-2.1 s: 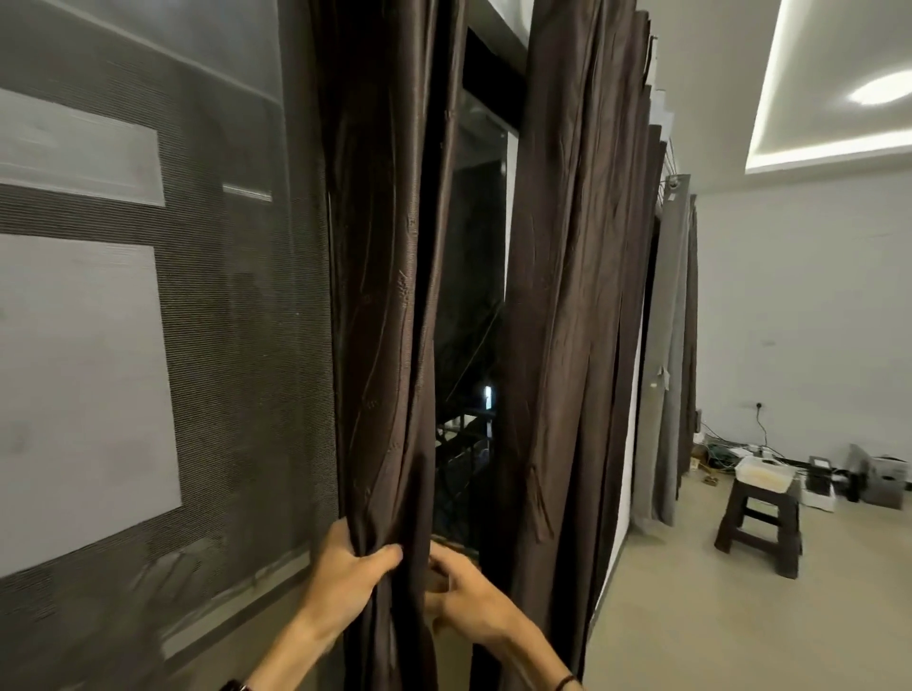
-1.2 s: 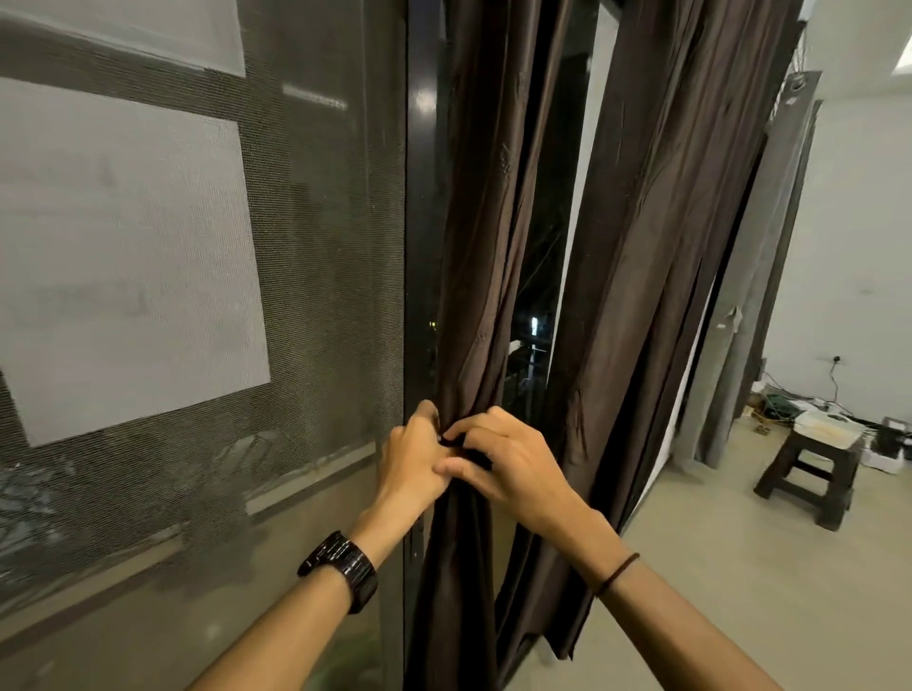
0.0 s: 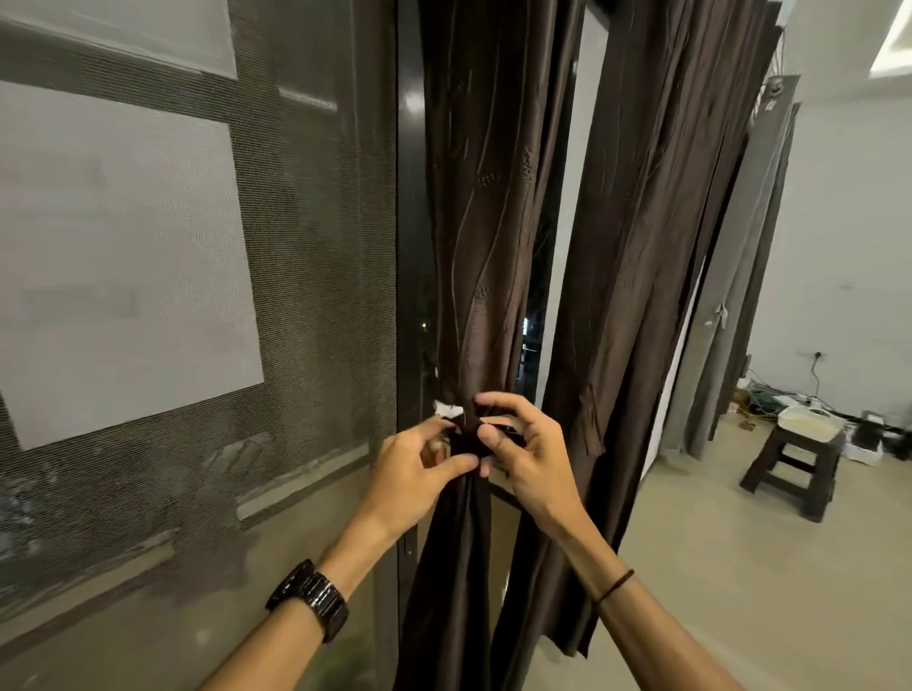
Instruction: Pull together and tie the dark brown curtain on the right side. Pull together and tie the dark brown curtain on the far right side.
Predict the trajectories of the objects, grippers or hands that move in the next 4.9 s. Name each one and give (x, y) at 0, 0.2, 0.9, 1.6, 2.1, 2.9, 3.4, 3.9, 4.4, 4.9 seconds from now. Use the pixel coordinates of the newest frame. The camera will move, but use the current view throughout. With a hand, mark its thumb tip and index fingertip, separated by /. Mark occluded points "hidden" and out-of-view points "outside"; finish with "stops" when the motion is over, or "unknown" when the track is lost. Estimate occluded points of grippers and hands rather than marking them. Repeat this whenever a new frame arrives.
dark brown curtain: (479, 328) (480, 324) (490, 328) (484, 325) (499, 304) (501, 308) (500, 326) outside stops
left hand: (479, 456)/(475, 436) (470, 455)/(470, 456) (473, 424)/(464, 450) (487, 394)/(479, 419) (521, 364)/(537, 382) (534, 385)/(536, 379) (465, 406)/(457, 410) (585, 354)/(604, 314) (697, 203)/(677, 152) (714, 134)/(712, 68)
right hand: (482, 428)/(475, 403) (469, 444)/(459, 443) (485, 443)/(484, 430) (518, 392)/(523, 413) (540, 360)/(565, 384) (542, 387)/(565, 418) (525, 444)/(551, 463) (579, 355)/(578, 321) (705, 236)/(718, 197) (708, 164)/(731, 144)

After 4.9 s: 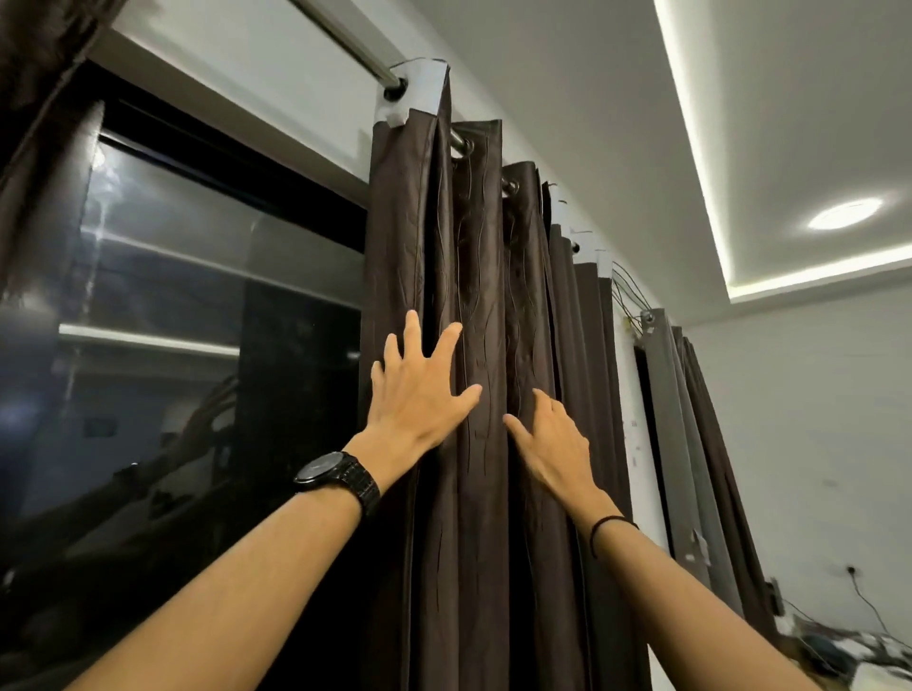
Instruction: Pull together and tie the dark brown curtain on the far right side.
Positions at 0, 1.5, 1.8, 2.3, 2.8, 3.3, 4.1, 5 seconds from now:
dark brown curtain: (456, 399) (460, 362) (427, 346) (437, 374) (421, 372) (404, 422) (406, 528) (398, 591)
left hand: (478, 388)/(452, 322) (444, 295)/(407, 251) (418, 277)/(380, 248) (455, 332)/(408, 270) (401, 360)/(381, 268) (352, 403)/(354, 327) (412, 600)/(361, 540) outside
right hand: (506, 416)/(534, 389) (441, 325)/(444, 339) (463, 294)/(463, 290) (469, 335)/(444, 336) (430, 357)/(477, 311) (438, 402)/(432, 357) (425, 588)/(458, 539) outside

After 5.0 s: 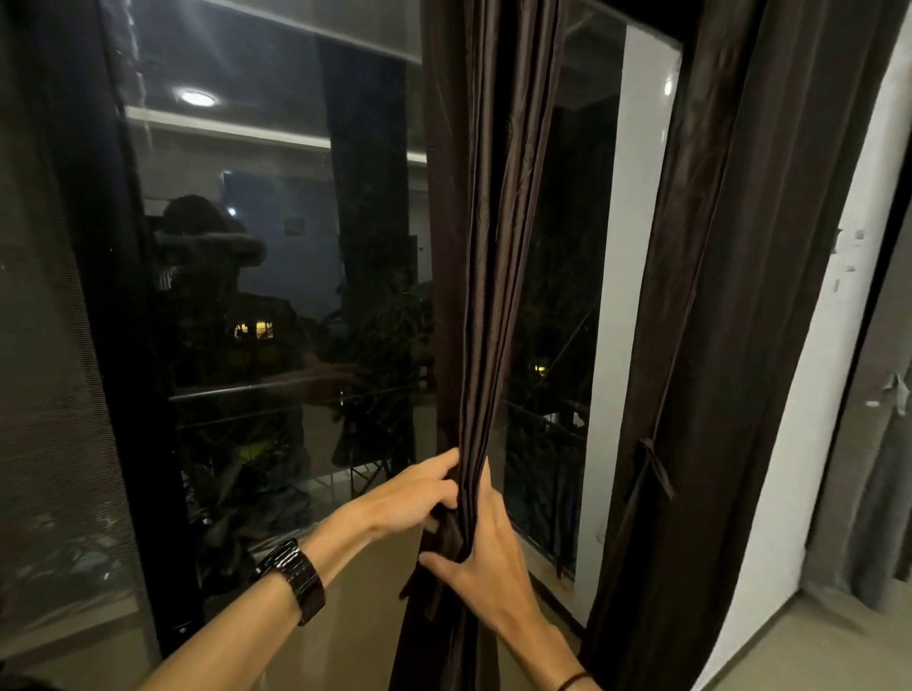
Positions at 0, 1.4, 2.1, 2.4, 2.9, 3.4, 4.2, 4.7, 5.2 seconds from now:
dark brown curtain: (473, 356) (492, 362) (511, 355) (522, 358) (516, 358) (520, 362) (530, 356) stops
left hand: (458, 496)/(494, 456) (490, 512)/(470, 479) (475, 494)/(474, 501) (485, 518)/(465, 508) (481, 504)/(493, 501) (497, 524)/(493, 522) (503, 522)/(502, 518) (491, 525)/(498, 527) (528, 500)/(504, 543)
right hand: (423, 554)/(480, 451) (534, 491)/(525, 465) (459, 525)/(475, 531) (469, 484)/(487, 504) (511, 539)/(493, 491) (511, 501)/(492, 477) (506, 522)/(511, 505) (512, 532)/(521, 527) (535, 512)/(549, 525)

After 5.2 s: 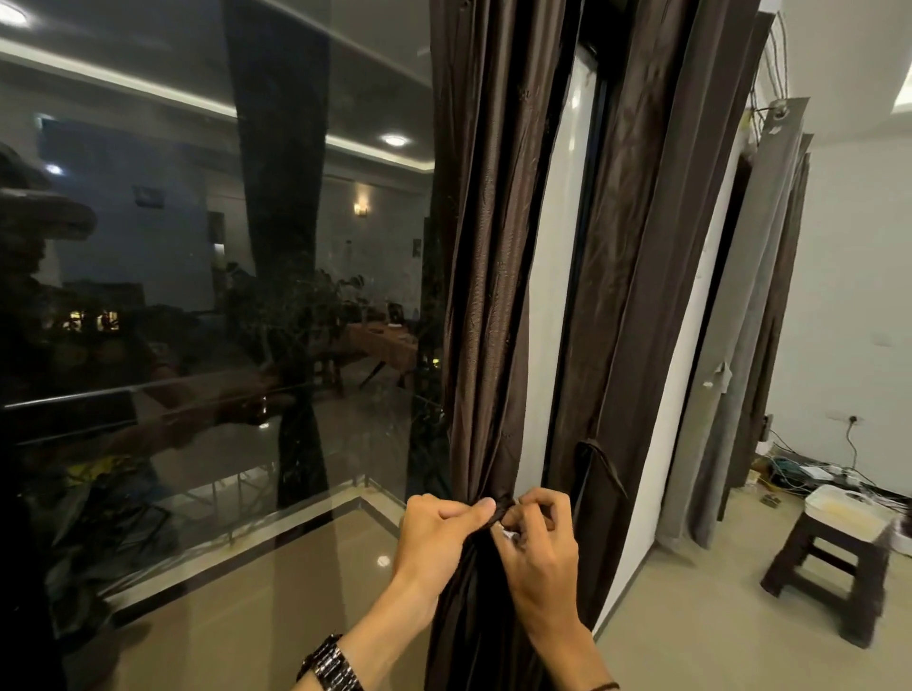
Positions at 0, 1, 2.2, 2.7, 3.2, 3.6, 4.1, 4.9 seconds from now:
dark brown curtain: (487, 356) outside outside outside outside outside hidden hidden
dark brown curtain: (621, 349) (621, 349) (647, 193) (638, 173) (642, 150) (639, 151) (613, 188) (602, 276)
left hand: (493, 501)/(476, 549) (491, 438)/(513, 420) (688, 159)/(705, 98) (658, 150)/(676, 95) (680, 100)/(674, 49) (708, 101)/(686, 40) (637, 190)/(637, 194) (624, 279)/(624, 305)
right hand: (498, 511)/(513, 523) (522, 425)/(519, 391) (713, 201)/(733, 189) (694, 181)/(726, 172) (665, 147)/(654, 141) (703, 125)/(690, 119) (653, 200)/(657, 199) (609, 312)/(626, 288)

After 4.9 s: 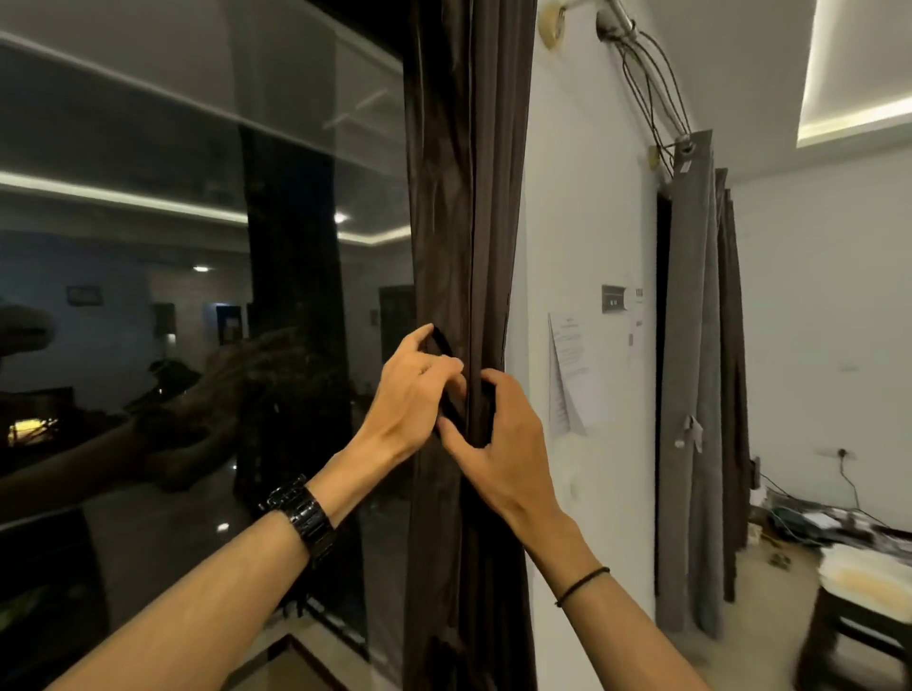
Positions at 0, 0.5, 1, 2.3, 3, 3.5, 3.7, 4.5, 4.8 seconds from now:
dark brown curtain: (463, 349) (476, 416) (469, 436) (489, 416) (502, 424) (510, 473) (507, 501) (507, 532) (510, 545)
left hand: (455, 361)/(468, 402) (478, 641)/(475, 597) (438, 630)/(446, 622) (512, 589)/(492, 572) (507, 573)/(488, 589) (489, 606)/(500, 603) (500, 591)/(507, 602) (521, 620)/(514, 636) (511, 624)/(515, 641)
right hand: (442, 417)/(471, 373) (492, 544)/(558, 475) (478, 648)/(476, 592) (524, 592)/(503, 574) (537, 585)/(543, 633) (494, 587)/(518, 601) (521, 587)/(508, 581) (538, 603)/(525, 571) (542, 634)/(514, 631)

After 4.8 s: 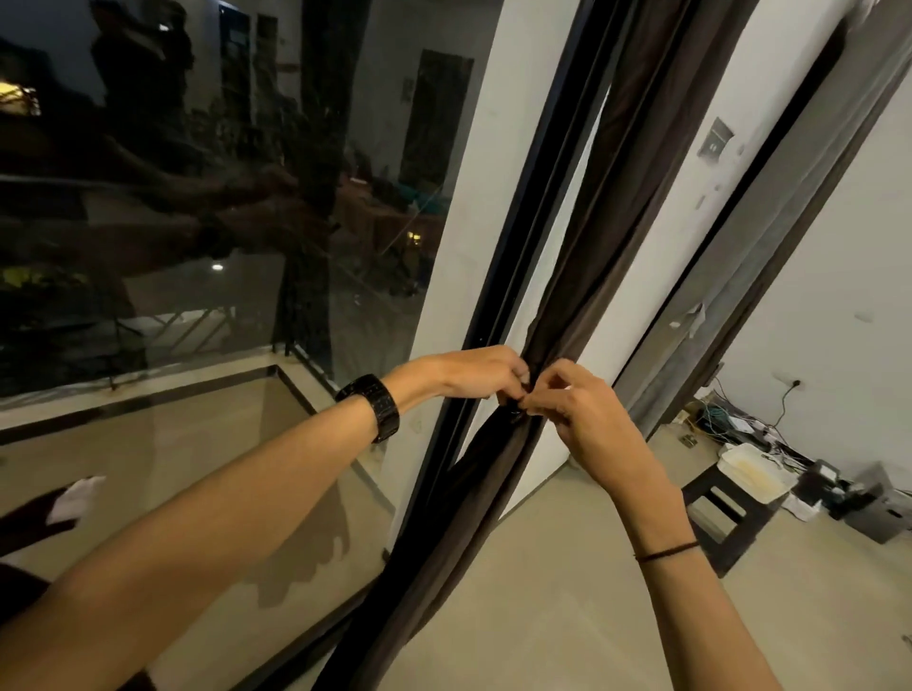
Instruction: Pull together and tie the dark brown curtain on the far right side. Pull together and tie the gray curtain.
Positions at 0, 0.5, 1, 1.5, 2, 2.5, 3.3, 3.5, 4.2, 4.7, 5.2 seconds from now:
dark brown curtain: (559, 328) (574, 353) (574, 351) (559, 278) (559, 278) (559, 278) hidden hidden hidden hidden hidden
gray curtain: (727, 264) (727, 264) (727, 264) (727, 264) (727, 264) (727, 264) (727, 264) (727, 264) (783, 159) (795, 133) (809, 139)
left hand: (517, 396)/(516, 409) (551, 381)/(541, 403) (573, 378)/(569, 386) (560, 354)/(565, 343) (718, 309)/(720, 240) (834, 276)/(828, 226) (850, 223)/(863, 191) (841, 217)/(854, 189) (794, 176)/(790, 162) (790, 153)/(804, 132) (850, 151)/(861, 125)
right hand: (542, 411)/(520, 401) (556, 404)/(573, 411) (576, 400)/(579, 413) (579, 380)/(588, 364) (772, 310)/(829, 276) (879, 287)/outside (866, 245)/(888, 227) (852, 230)/(868, 214) (807, 183)/(817, 174) (829, 131)/(833, 130) (840, 141)/(845, 143)

